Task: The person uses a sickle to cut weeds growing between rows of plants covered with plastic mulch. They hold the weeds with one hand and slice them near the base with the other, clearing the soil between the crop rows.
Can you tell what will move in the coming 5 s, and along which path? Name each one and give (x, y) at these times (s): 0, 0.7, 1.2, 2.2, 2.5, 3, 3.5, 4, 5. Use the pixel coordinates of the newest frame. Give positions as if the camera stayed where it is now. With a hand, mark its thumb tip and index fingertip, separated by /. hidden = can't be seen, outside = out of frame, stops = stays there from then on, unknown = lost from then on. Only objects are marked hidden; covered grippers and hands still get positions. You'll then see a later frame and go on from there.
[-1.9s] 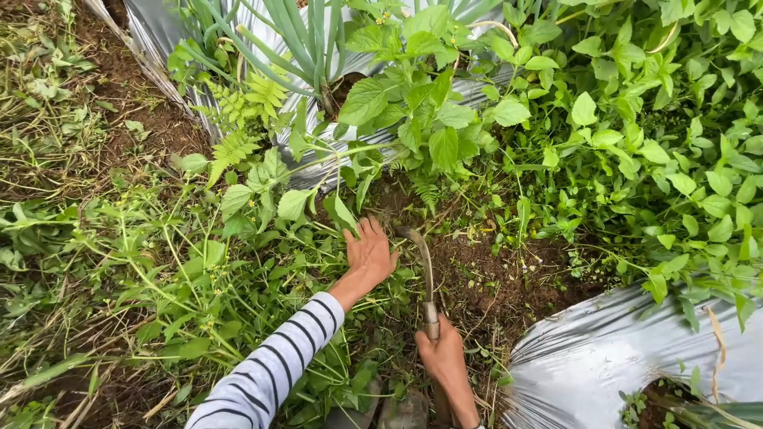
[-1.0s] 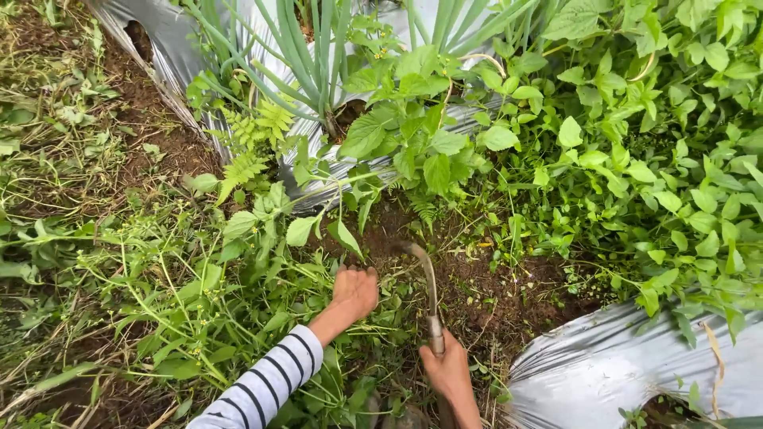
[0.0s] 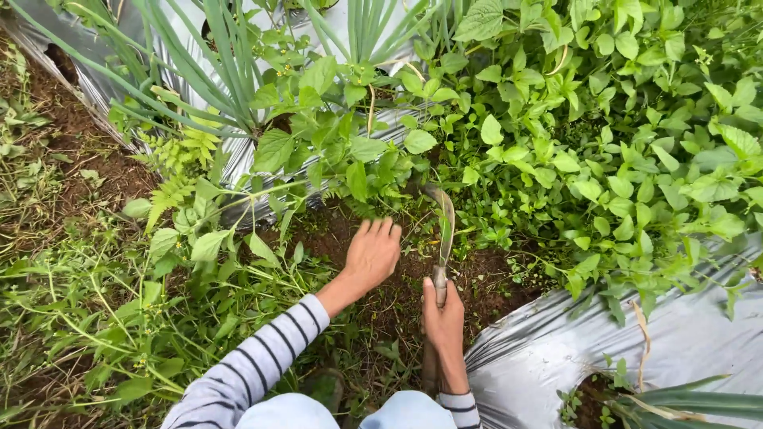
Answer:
curved sickle with wooden handle: (440, 269) (416, 234) (412, 248) (398, 252) (412, 268) (416, 281) (414, 271) (409, 271) (399, 271)
tall broad-leaved weed clump: (328, 137) (300, 172) (301, 180) (295, 186) (289, 201) (287, 205) (281, 224) (270, 230) (267, 229)
left hand: (392, 249)/(388, 230) (367, 205)/(366, 204) (371, 209)/(371, 213) (360, 214)/(364, 214) (360, 235)/(363, 232) (360, 223)/(365, 217) (357, 251)/(360, 250) (346, 239)/(360, 200) (352, 232)/(357, 221)
right hand: (425, 284)/(428, 300) (404, 247)/(409, 264) (397, 259)/(403, 274) (385, 270)/(395, 285) (396, 282)/(404, 300) (403, 295)/(405, 312) (397, 286)/(399, 300) (396, 283)/(397, 299) (388, 285)/(390, 301)

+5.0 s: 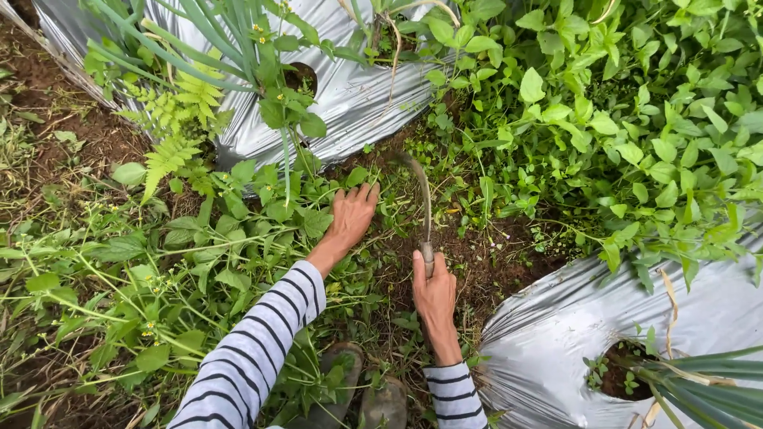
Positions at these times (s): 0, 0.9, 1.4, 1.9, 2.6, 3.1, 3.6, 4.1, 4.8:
curved sickle with wooden handle: (427, 244) (419, 251) (413, 237) (414, 250) (401, 258) (421, 274) (416, 276) (423, 251) (409, 254)
tall broad-leaved weed clump: (280, 200) (276, 199) (271, 208) (263, 207) (257, 226) (233, 240) (224, 241) stops
left hand: (370, 203)/(375, 192) (364, 207)/(368, 196) (354, 210)/(357, 202) (349, 213)/(353, 212) (349, 256)/(350, 247) (354, 270)/(355, 226) (385, 188)/(374, 213) (374, 206)/(368, 195) (350, 227)/(345, 221)
right hand: (416, 259)/(418, 276) (409, 266)/(415, 285) (405, 253)/(415, 269) (405, 268)/(414, 285) (392, 271)/(399, 289) (411, 288)/(411, 297) (408, 289)/(406, 301) (409, 265)/(415, 284) (403, 271)/(408, 291)

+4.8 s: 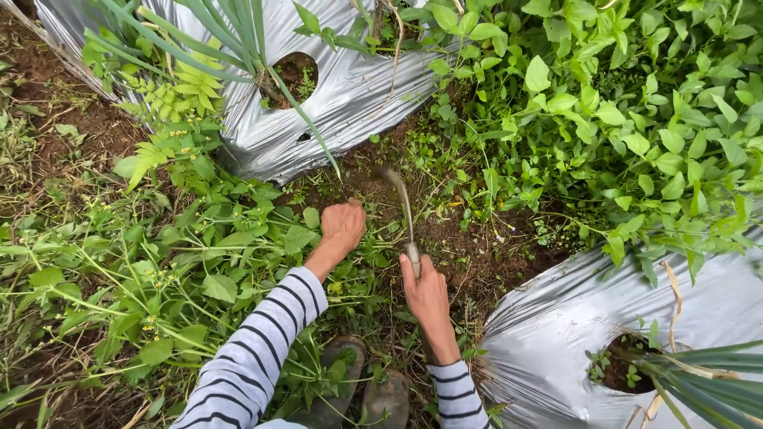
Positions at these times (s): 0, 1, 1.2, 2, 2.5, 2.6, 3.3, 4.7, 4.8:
curved sickle with wooden handle: (411, 245) (402, 254) (384, 246) (397, 268) (409, 266) (393, 254) (429, 269) (467, 264) (468, 266)
left hand: (352, 218)/(347, 212) (341, 181)/(322, 197) (327, 183)/(329, 198) (344, 229)/(334, 230) (350, 212)/(340, 206) (341, 215)/(334, 213) (406, 208)/(380, 198) (415, 224)/(409, 208) (435, 218)/(415, 207)
right hand: (405, 262)/(409, 282) (391, 272)/(398, 290) (378, 265)/(389, 279) (386, 285)/(397, 304) (397, 279)/(403, 298) (384, 269)/(394, 286) (419, 286)/(418, 298) (455, 277)/(455, 294) (454, 278)/(454, 293)

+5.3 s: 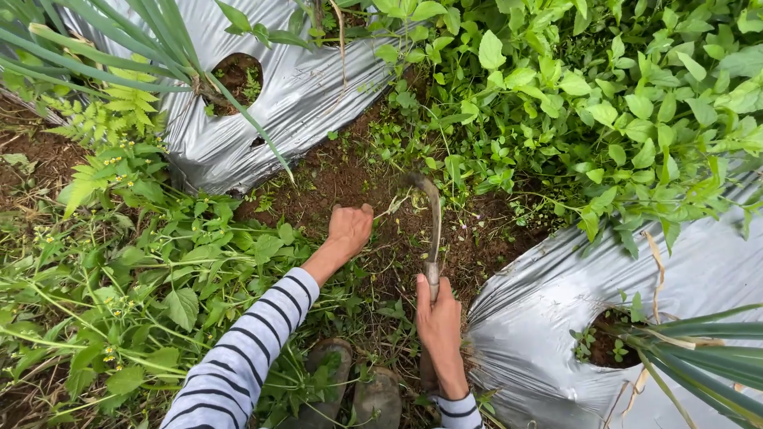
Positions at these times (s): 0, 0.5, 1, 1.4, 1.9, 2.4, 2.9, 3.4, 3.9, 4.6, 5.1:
curved sickle with wooden handle: (432, 266) (428, 242) (417, 269) (408, 232) (403, 217) (404, 221) (419, 230) (391, 257) (395, 254) (397, 244) (385, 232)
left hand: (362, 224)/(363, 219) (337, 234)/(336, 214) (389, 179)/(382, 188) (366, 186)/(364, 192) (360, 186)/(358, 192) (356, 189)/(354, 194) (334, 201)/(334, 202) (328, 232)/(326, 234) (295, 241)/(307, 229) (343, 156)/(335, 157) (321, 165)/(318, 157)
right hand: (415, 281)/(418, 299) (415, 258)/(416, 269) (411, 286)/(411, 299) (401, 247)/(403, 264) (389, 238)/(395, 257) (387, 236)/(397, 252) (400, 246)/(401, 259) (377, 265)/(383, 285) (384, 272)/(384, 285) (385, 256)/(390, 276) (375, 247)/(383, 263)

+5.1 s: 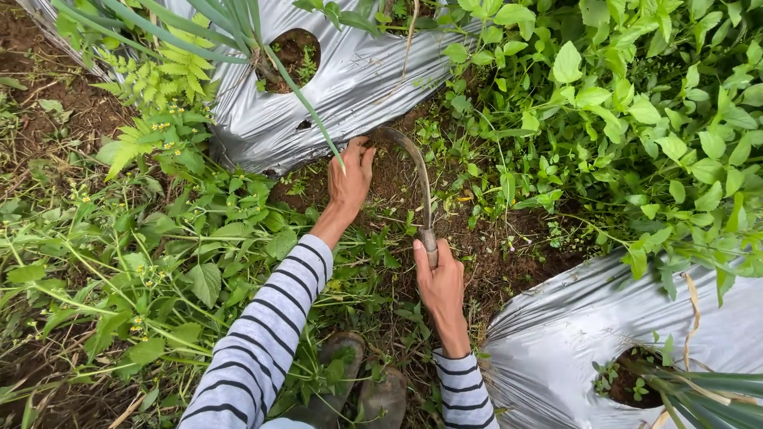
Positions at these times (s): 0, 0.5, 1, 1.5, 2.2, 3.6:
curved sickle with wooden handle: (428, 232) (439, 259) (448, 255) (439, 251) (434, 242) (532, 276)
left hand: (370, 154)/(368, 145) (356, 193)/(360, 197) (412, 148)/(402, 170) (388, 159)/(387, 172) (383, 189)/(380, 203) (495, 232)/(510, 221)
right hand: (416, 246)/(421, 264) (429, 270)/(427, 280) (436, 262)/(433, 278) (429, 258)/(433, 279) (423, 253)/(427, 272) (515, 276)/(510, 289)

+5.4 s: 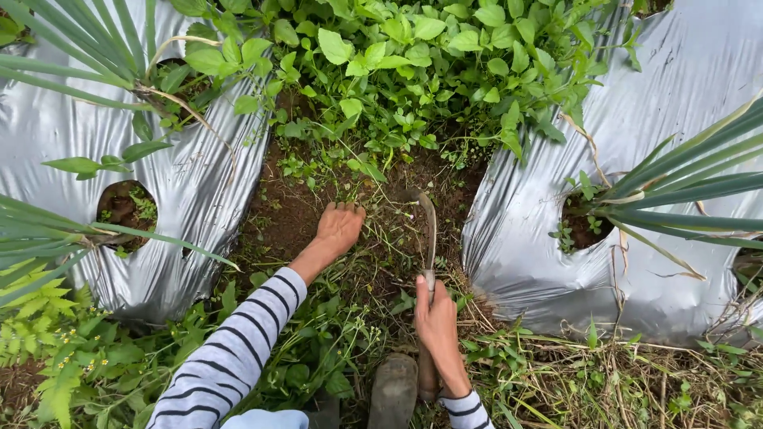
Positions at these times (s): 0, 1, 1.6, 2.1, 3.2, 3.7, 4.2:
curved sickle with wooden handle: (429, 273) (441, 285) (425, 268) (418, 271) (430, 255) (402, 265) (391, 290)
left hand: (341, 206)/(345, 203) (411, 221)/(414, 193) (378, 223)/(380, 211) (377, 223)/(383, 191) (363, 219)/(368, 220) (352, 219)/(355, 228) (340, 230)/(337, 230)
right hand: (420, 277)/(414, 292) (431, 288)/(425, 304) (419, 275)/(411, 292) (408, 277)/(404, 290) (417, 265)/(411, 274) (397, 275)/(392, 283) (386, 297)/(382, 306)

